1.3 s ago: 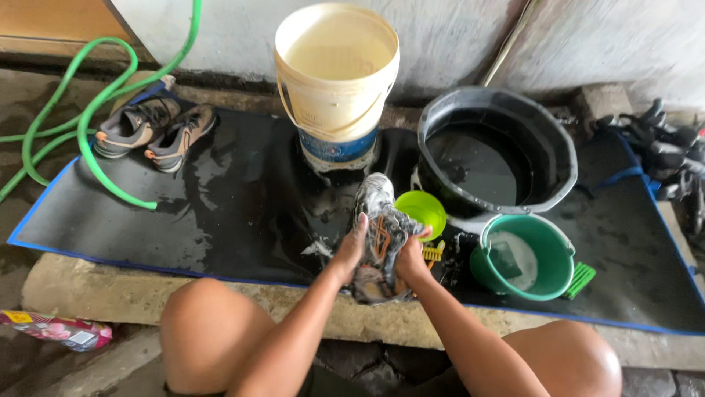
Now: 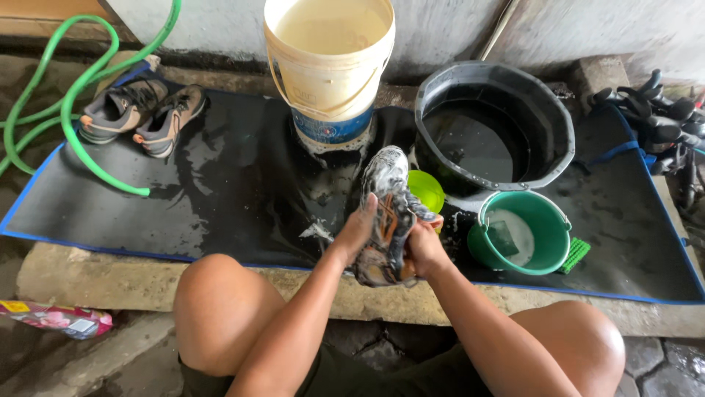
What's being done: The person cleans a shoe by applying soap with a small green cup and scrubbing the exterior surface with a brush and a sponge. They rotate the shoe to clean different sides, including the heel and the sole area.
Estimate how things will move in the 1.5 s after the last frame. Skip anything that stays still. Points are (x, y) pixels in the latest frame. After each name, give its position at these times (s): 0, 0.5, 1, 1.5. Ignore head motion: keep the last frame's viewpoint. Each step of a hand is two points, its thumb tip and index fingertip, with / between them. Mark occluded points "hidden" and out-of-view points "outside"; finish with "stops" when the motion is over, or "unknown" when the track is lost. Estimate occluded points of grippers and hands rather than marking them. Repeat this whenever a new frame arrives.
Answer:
left hand: (374, 191)/(377, 200) (375, 178)/(376, 187) (375, 185)/(375, 191) (389, 176)/(377, 177)
right hand: (399, 223)/(388, 231) (380, 230)/(387, 222) (410, 204)/(414, 205) (400, 205)/(395, 199)

